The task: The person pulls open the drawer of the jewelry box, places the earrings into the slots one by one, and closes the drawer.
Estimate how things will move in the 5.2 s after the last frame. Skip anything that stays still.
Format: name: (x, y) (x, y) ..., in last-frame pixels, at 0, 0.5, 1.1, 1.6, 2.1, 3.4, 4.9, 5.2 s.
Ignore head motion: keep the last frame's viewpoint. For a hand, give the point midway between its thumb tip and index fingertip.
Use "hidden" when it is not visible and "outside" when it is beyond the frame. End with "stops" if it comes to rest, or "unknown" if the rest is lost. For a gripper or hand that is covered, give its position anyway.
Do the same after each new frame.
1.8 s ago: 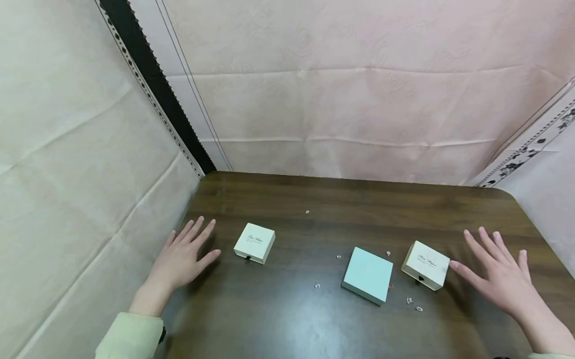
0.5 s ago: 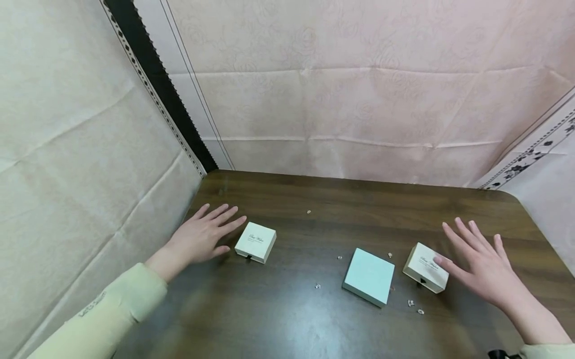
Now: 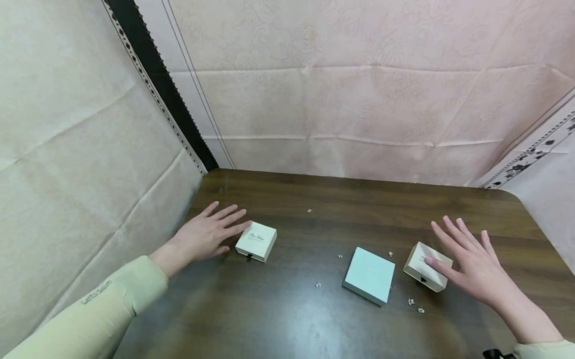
small white drawer jewelry box: (257, 241) (257, 241) (259, 242) (264, 245) (271, 245) (280, 240) (282, 236) (282, 236)
left hand: (237, 236) (241, 239) (247, 240) (253, 249) (262, 253) (274, 248) (280, 248) (282, 247)
right hand: (427, 241) (417, 242) (402, 246) (384, 246) (377, 244) (332, 236) (311, 233) (310, 234)

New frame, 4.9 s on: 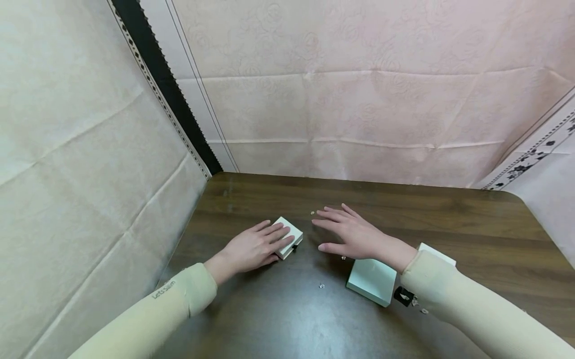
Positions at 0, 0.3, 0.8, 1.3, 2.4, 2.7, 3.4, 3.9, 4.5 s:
small white drawer jewelry box: (286, 237) (286, 238) (286, 235) (278, 228) (273, 223) stops
left hand: (284, 249) (285, 248) (288, 244) (286, 235) (283, 227) stops
right hand: (314, 234) (313, 235) (313, 233) (308, 229) (292, 222) (290, 223) stops

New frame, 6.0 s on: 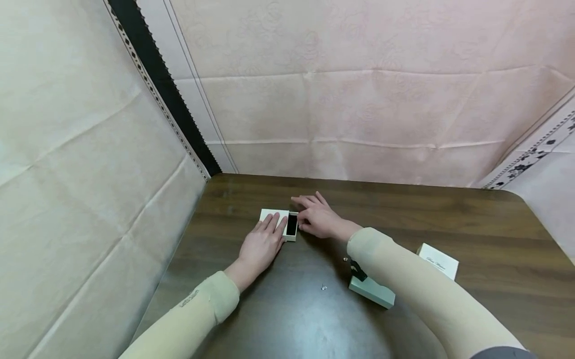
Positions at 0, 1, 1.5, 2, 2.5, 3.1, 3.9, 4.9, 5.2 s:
right hand: (299, 228) (305, 228) (309, 228) (314, 229) (315, 229) (317, 230) (319, 229) (316, 212) (315, 214)

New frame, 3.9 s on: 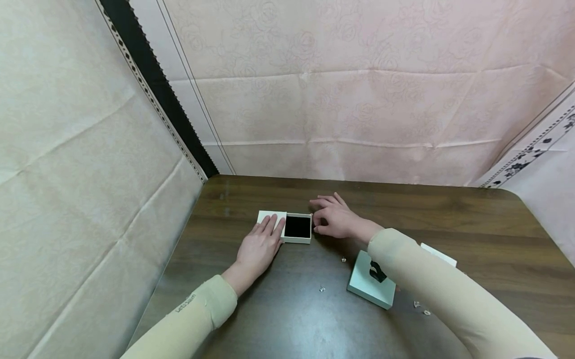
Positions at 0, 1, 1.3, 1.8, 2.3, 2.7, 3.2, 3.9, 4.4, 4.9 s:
small silver stud earring: hidden hidden hidden hidden hidden hidden (316, 209) (302, 216) (292, 223) (292, 224)
right hand: (317, 229) (314, 213) (312, 214) (310, 215) (310, 214) (312, 214) (317, 209) (301, 217) (292, 223) (292, 225)

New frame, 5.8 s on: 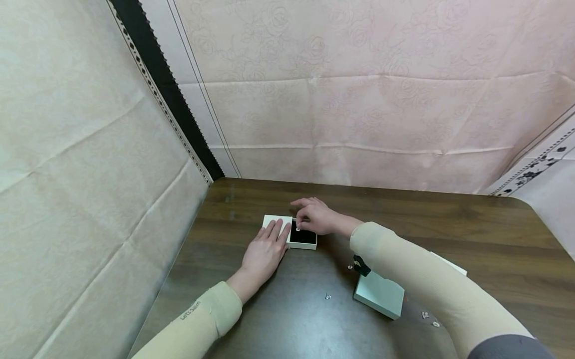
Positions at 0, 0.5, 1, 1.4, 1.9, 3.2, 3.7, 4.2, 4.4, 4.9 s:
right hand: (298, 228) (298, 230) (296, 228) (297, 226) (297, 226) (298, 226) (299, 225) (301, 224) (301, 226) (311, 231)

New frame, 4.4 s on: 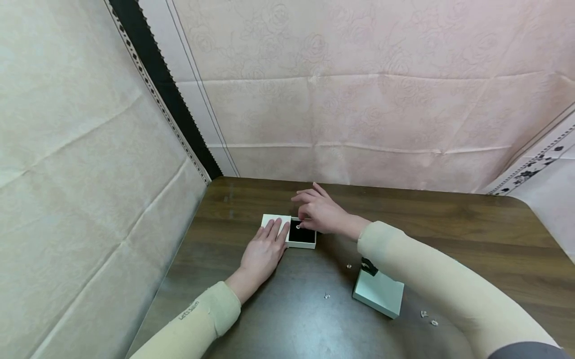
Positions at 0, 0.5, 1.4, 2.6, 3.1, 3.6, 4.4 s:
right hand: (300, 225) (310, 231) (321, 267) (323, 295) (325, 297) (325, 295) (328, 291)

